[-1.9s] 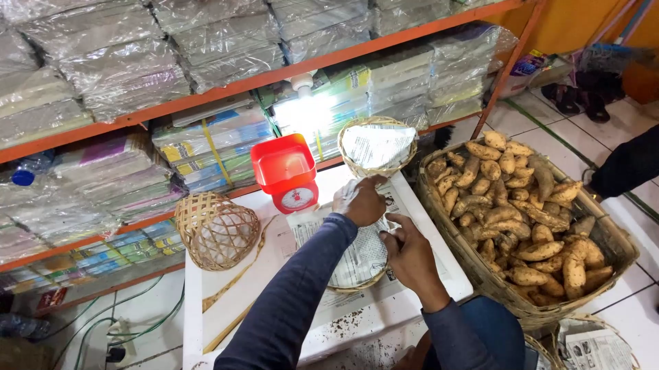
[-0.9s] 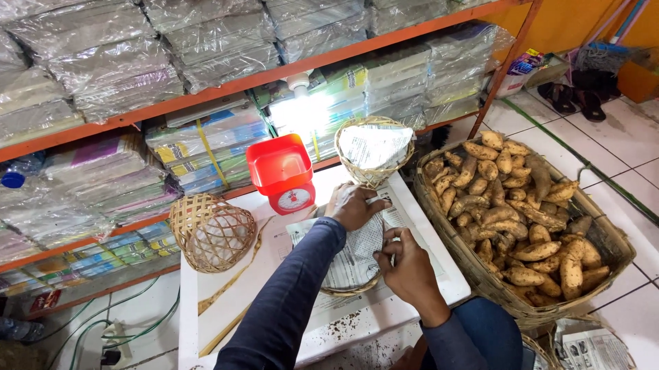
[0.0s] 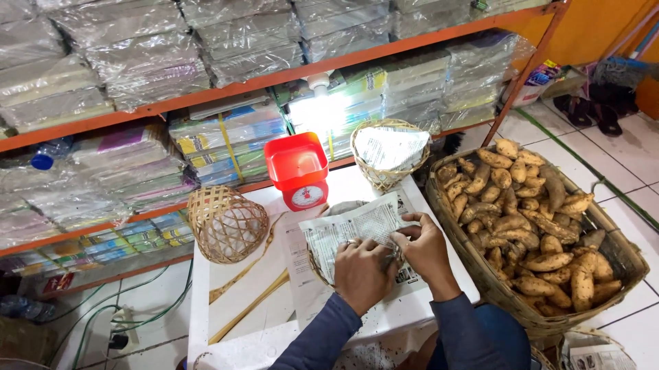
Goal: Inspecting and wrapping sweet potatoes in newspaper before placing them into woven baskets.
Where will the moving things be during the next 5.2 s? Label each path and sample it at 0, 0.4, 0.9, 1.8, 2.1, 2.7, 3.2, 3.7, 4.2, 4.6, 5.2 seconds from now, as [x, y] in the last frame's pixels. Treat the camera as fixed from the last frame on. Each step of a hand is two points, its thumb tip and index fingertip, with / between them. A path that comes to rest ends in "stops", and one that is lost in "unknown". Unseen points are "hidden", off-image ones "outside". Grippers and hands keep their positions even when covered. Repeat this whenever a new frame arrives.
newspaper sheet with dense text: [353, 234] [353, 232] [356, 240] [358, 242] [349, 245] [353, 256] [359, 254] [360, 255] [361, 254] [360, 244] [364, 251]
left hand: [398, 259]/[391, 254] [397, 260]/[391, 259] [321, 240]/[289, 223] [310, 221]/[318, 227] [319, 221]/[327, 230] [317, 240]/[320, 232] [328, 242]/[325, 232] [323, 241]/[324, 248] [328, 242]/[329, 253] [326, 246]/[318, 246] [381, 204]/[371, 185]
right hand: [393, 234]/[401, 221] [402, 204]/[407, 193] [390, 219]/[400, 205] [401, 222]/[409, 207] [350, 226]/[353, 197] [334, 222]/[326, 226] [336, 227]/[324, 225] [327, 226]/[331, 225] [326, 218]/[328, 222] [377, 188]/[385, 186] [388, 227]/[394, 219]

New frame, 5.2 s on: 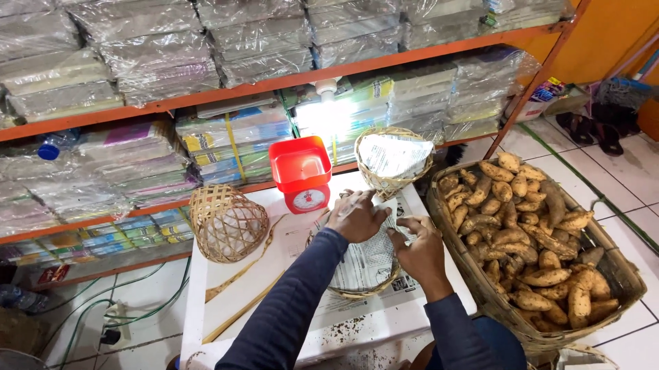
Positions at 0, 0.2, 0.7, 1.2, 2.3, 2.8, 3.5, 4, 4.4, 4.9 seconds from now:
woven bamboo basket: [364, 267] [364, 267] [364, 267] [364, 267] [364, 267] [364, 267] [364, 267] [364, 267] [364, 267] [346, 264]
newspaper sheet with dense text: [364, 257] [365, 256] [360, 257] [355, 259] [359, 258] [360, 257] [362, 256] [360, 258] [351, 256] [349, 256]
left hand: [384, 211]/[374, 191] [390, 204]/[388, 201] [385, 201]/[397, 205] [388, 236]/[385, 218] [397, 216]/[373, 226] [381, 197]/[369, 209] [348, 250]/[344, 233] [351, 264]/[343, 234] [341, 276]/[336, 240] [334, 278]/[329, 236]
right hand: [389, 234]/[396, 226] [394, 228]/[395, 224] [393, 242]/[393, 231] [394, 244]/[397, 228] [393, 232]/[390, 239] [390, 231]/[391, 243] [387, 236]/[398, 228] [372, 267]/[376, 238] [366, 281]/[363, 239] [369, 268]/[365, 237]

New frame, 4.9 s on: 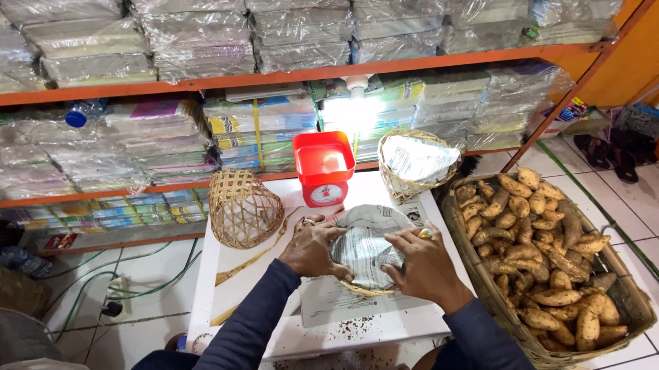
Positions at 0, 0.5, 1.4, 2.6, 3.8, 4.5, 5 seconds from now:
woven bamboo basket: [369, 262] [373, 261] [380, 238] [380, 248] [378, 256] stops
newspaper sheet with dense text: [367, 255] [372, 257] [377, 237] [377, 239] [379, 246] [372, 241] [372, 241]
newspaper sheet with pictures: [371, 216] [373, 217] [419, 227] [367, 299] [373, 309] [379, 307] [393, 314]
left hand: [350, 275]/[347, 232] [358, 258]/[349, 227] [349, 206]/[343, 212] [340, 211]/[336, 216] [348, 244]/[353, 239] [332, 264]/[309, 234] [335, 284]/[347, 288]
right hand: [387, 268]/[385, 237] [394, 258]/[397, 236] [410, 266]/[432, 245] [419, 262]/[430, 242] [384, 290]/[392, 280] [424, 293]/[429, 262] [409, 342]/[412, 318]

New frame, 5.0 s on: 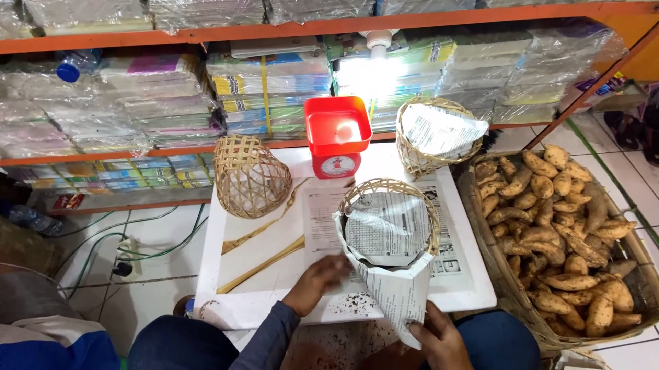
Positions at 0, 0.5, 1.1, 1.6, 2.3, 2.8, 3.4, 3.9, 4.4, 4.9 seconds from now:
newspaper sheet with pictures: [398, 294] [394, 298] [358, 288] [382, 282] [388, 249] [390, 224] [385, 229] [383, 236] [403, 238] [413, 254]
left hand: [340, 262]/[352, 265] [355, 289]/[384, 289] [324, 293]/[281, 260] [301, 267]/[325, 241] [335, 264]/[341, 229] [330, 226]/[332, 193] [349, 231]/[347, 225] [352, 252]/[333, 230] [338, 239]/[340, 227] [357, 262]/[365, 243]
right hand: [413, 322]/[416, 298] [419, 328]/[410, 309] [426, 339]/[412, 327] [450, 299]/[454, 292] [437, 277]/[432, 263] [446, 254]/[445, 237] [430, 247]/[427, 237] [441, 239]/[434, 240] [495, 245]/[487, 259] [543, 208]/[500, 224]

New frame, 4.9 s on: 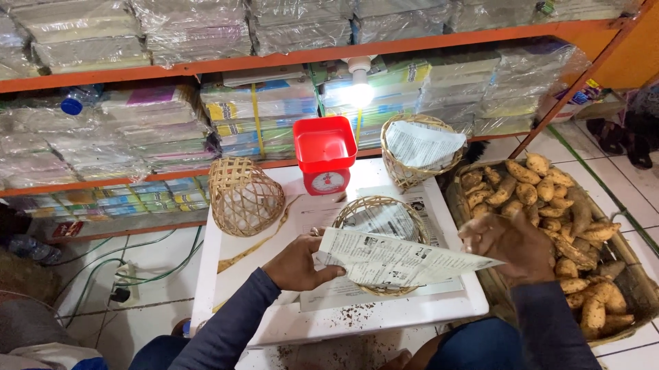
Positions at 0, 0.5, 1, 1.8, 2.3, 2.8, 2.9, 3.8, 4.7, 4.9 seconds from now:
newspaper sheet with pictures: [396, 260] [380, 265] [389, 278] [379, 241] [385, 247] [386, 249] [383, 248] [383, 248] [380, 245] [388, 248]
left hand: [346, 270]/[353, 253] [350, 281]/[355, 266] [340, 268]/[342, 258] [328, 260]/[322, 245] [329, 261]/[319, 234] [372, 312]/[375, 275] [366, 310]/[373, 273] [364, 312]/[371, 275] [341, 271]/[331, 284] [332, 272]/[330, 268]
right hand: [518, 211]/[480, 228] [395, 265]/[385, 263] [458, 261]/[414, 253] [439, 248]/[430, 239] [439, 266]/[445, 278] [439, 265]/[440, 259] [438, 262]/[443, 278] [419, 297]/[422, 272] [426, 272]/[437, 277] [444, 271]/[442, 280]

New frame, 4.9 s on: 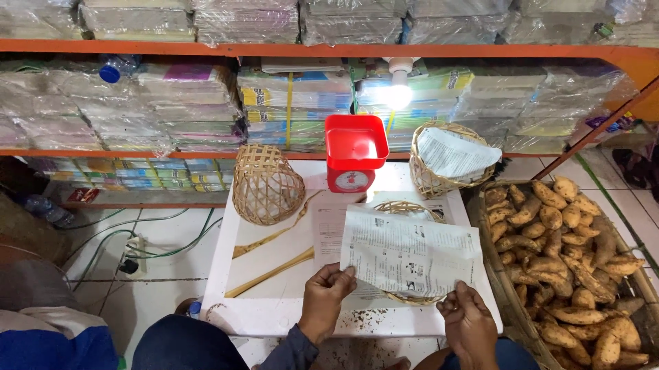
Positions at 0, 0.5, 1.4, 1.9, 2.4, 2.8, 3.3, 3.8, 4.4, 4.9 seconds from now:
left hand: [351, 272]/[349, 267] [349, 272]/[348, 257] [402, 291]/[379, 251] [379, 270]/[368, 237] [378, 286]/[381, 272] [388, 301]/[380, 274] [390, 304]/[379, 275] [385, 303]/[373, 282] [431, 280]/[423, 245] [456, 229]/[449, 219]
right hand: [462, 285]/[459, 293] [428, 252]/[439, 232] [411, 248]/[404, 230] [372, 211]/[380, 221] [356, 219]/[364, 215] [368, 262]/[366, 250] [419, 280]/[421, 266] [418, 317]/[411, 293] [459, 282]/[463, 276] [460, 278]/[463, 282]

